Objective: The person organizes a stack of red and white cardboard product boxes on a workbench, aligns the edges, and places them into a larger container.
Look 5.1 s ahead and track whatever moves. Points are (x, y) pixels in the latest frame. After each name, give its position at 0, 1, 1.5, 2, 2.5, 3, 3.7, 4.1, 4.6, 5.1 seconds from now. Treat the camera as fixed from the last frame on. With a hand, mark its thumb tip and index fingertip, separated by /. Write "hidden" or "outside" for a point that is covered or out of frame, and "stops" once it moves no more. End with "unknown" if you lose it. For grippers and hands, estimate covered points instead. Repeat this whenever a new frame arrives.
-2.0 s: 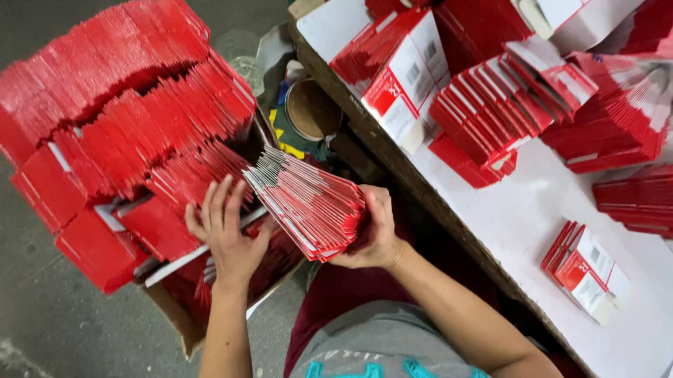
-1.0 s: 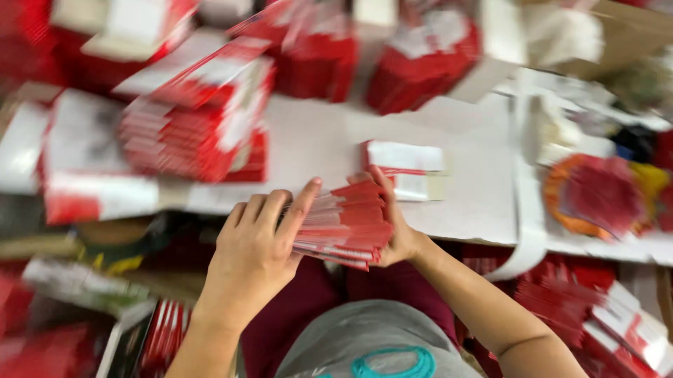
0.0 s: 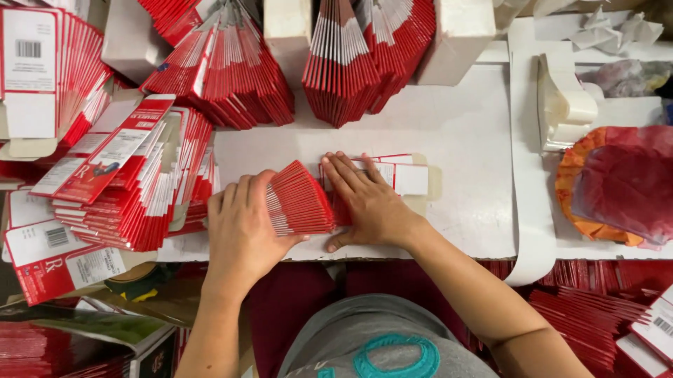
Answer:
thick stack of flattened red and white boxes: (294, 202) (281, 208) (261, 234) (272, 226) (267, 232) (259, 210) (278, 219) (265, 233) (294, 231) (280, 244)
left hand: (305, 237)/(271, 172) (311, 256)/(291, 215) (271, 285)/(214, 169) (275, 273)/(267, 176) (272, 276)/(263, 175) (258, 258)/(205, 166) (277, 267)/(199, 179) (275, 266)/(217, 194) (299, 257)/(278, 188) (285, 267)/(260, 200)
right hand: (331, 258)/(326, 159) (305, 255)/(310, 148) (303, 274)/(276, 187) (286, 270)/(283, 185) (266, 289)/(281, 186) (296, 254)/(318, 167) (294, 256)/(292, 207) (291, 267)/(306, 161) (297, 266)/(298, 172) (294, 276)/(283, 179)

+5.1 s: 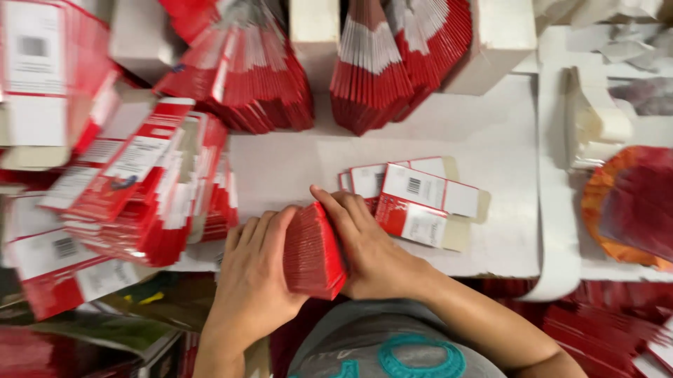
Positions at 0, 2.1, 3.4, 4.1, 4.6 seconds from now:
thick stack of flattened red and white boxes: (309, 252) hidden (358, 352) (371, 348) (346, 333)
pink and orange cloth: (631, 205) (650, 200) (333, 305) (288, 325) (284, 332)
right hand: (324, 284)/(314, 184) outside (333, 283)/(333, 267) (283, 306)/(284, 277) (305, 330)/(284, 306)

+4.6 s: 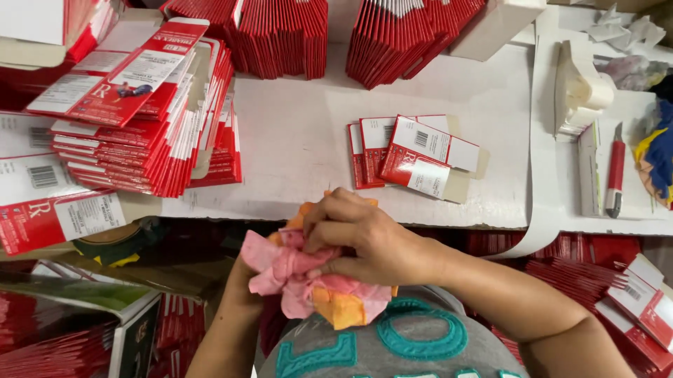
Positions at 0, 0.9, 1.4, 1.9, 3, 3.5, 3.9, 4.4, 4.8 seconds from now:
thick stack of flattened red and white boxes: (358, 287) (315, 257) (308, 260) (345, 288) (355, 309) (315, 266) (287, 236) (296, 248) (298, 269)
pink and orange cloth: (313, 271) (386, 249) (376, 272) (330, 236) (339, 259) (335, 284) (337, 285) (361, 211) (384, 203)
left hand: (312, 281)/(337, 237) (297, 292)/(321, 216) (301, 297)/(325, 223) (306, 305)/(324, 215) (309, 316)/(341, 233) (330, 271)/(331, 221) (277, 281)/(295, 221) (268, 282)/(280, 238) (287, 298)/(286, 231)
right hand: (332, 271)/(314, 244) (393, 247)/(389, 231) (387, 268)/(381, 261) (331, 225)/(331, 217) (335, 218)/(323, 203) (342, 273)/(330, 257) (351, 296)/(331, 274) (349, 194)/(344, 188) (385, 189)/(378, 177)

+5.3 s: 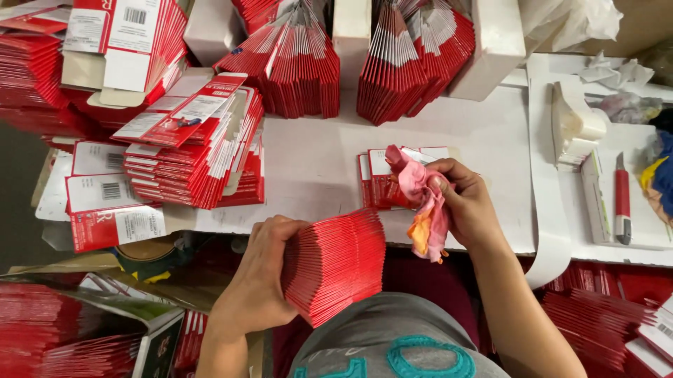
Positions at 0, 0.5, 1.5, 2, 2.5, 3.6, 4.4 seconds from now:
thick stack of flattened red and white boxes: (332, 265) (361, 242) (384, 246) (383, 243) (384, 238) (324, 246) (383, 232)
small pile of flattened red and white boxes: (391, 176) (391, 176) (391, 176) (391, 176) (391, 176) (391, 176) (439, 192)
pink and orange cloth: (423, 202) (406, 214) (521, 228) outside outside stops
left hand: (326, 293)/(306, 225) (347, 261)/(354, 206) (379, 270)/(377, 207) (373, 268)/(375, 201) (397, 277)/(363, 196) (264, 250)/(267, 230) (383, 257)/(378, 187)
right hand: (434, 177)/(426, 174) (422, 185)/(417, 182) (559, 210)/(557, 203) outside (368, 316)/(379, 175) (582, 158)/(459, 134) (458, 220)/(487, 151)

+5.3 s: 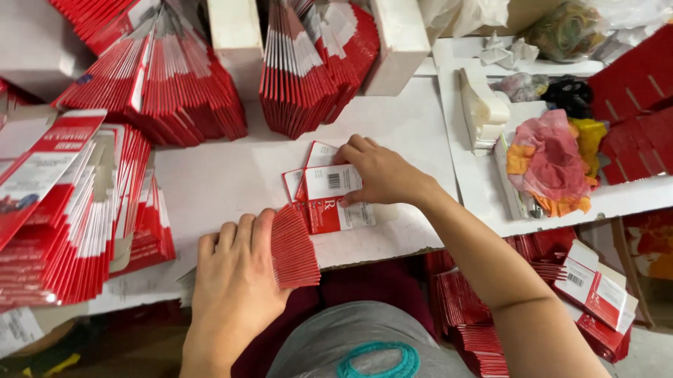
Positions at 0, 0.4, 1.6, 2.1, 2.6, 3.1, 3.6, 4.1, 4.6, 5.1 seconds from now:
thick stack of flattened red and white boxes: (289, 249) (288, 247) (237, 195) (282, 205) (307, 203) (312, 205) (308, 199) (309, 231) stops
small pile of flattened red and white boxes: (331, 191) (343, 173) (290, 235) hidden hidden hidden hidden hidden hidden hidden
left hand: (297, 281)/(268, 207) (290, 285)/(273, 208) (237, 244)/(208, 194) (255, 291)/(180, 172) (306, 247)/(259, 167) (309, 254)/(259, 167) (299, 243)/(280, 150) (280, 259)/(302, 164) (279, 260)/(302, 166) (281, 261)/(298, 168)
right hand: (346, 210)/(337, 159) (353, 164)/(349, 133) (304, 236)/(311, 175) (318, 249)/(294, 129) (345, 243)/(321, 140) (319, 279)/(317, 170) (396, 228)/(361, 198) (322, 194)/(330, 195) (325, 182)/(324, 166) (321, 182)/(319, 179)

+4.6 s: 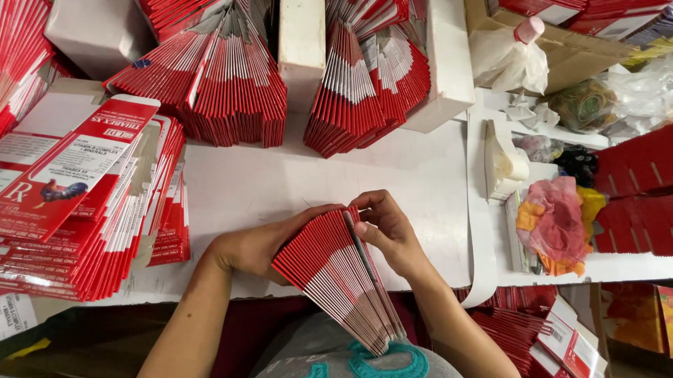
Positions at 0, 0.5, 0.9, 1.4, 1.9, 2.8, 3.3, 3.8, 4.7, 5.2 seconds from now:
right hand: (357, 225)/(356, 205) (356, 226)/(350, 220) (345, 236)/(353, 198) (349, 226)/(347, 197) (342, 229)/(341, 208) (338, 234)/(338, 210) (342, 230)/(337, 209) (350, 225)/(340, 199) (351, 218)/(339, 202) (341, 225)/(339, 208)

